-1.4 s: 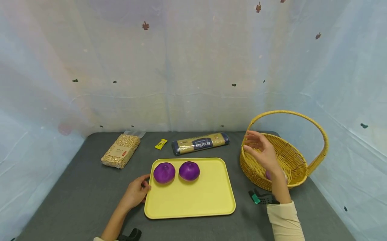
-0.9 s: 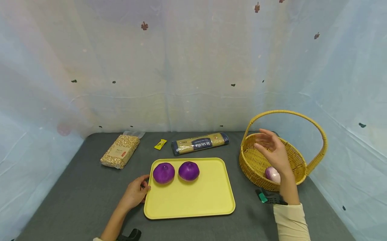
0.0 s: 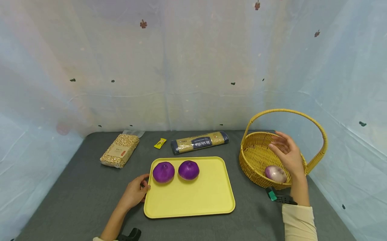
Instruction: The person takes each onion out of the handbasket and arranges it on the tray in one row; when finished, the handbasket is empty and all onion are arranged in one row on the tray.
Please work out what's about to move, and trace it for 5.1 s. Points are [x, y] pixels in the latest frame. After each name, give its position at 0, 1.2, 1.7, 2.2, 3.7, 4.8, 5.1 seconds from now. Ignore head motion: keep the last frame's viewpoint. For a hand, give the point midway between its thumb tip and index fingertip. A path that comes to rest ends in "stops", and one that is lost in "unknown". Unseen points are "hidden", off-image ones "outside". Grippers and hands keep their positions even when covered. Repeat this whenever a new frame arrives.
pale purple onion: [276, 174] [276, 174] [276, 174] [274, 173] [269, 160] [255, 151] [247, 150]
right hand: [272, 140] [270, 155] [263, 164] [261, 169] [257, 155] [244, 149] [236, 148]

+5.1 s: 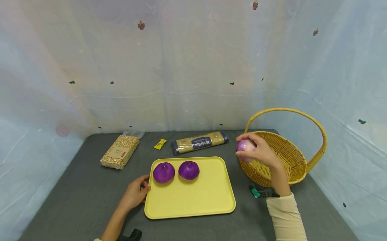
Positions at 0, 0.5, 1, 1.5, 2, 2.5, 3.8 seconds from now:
pale purple onion: [246, 150] [233, 150] [224, 154] [218, 158] [215, 165] [213, 168] [211, 169]
right hand: [236, 148] [223, 149] [213, 153] [207, 158] [204, 164] [202, 168] [201, 167]

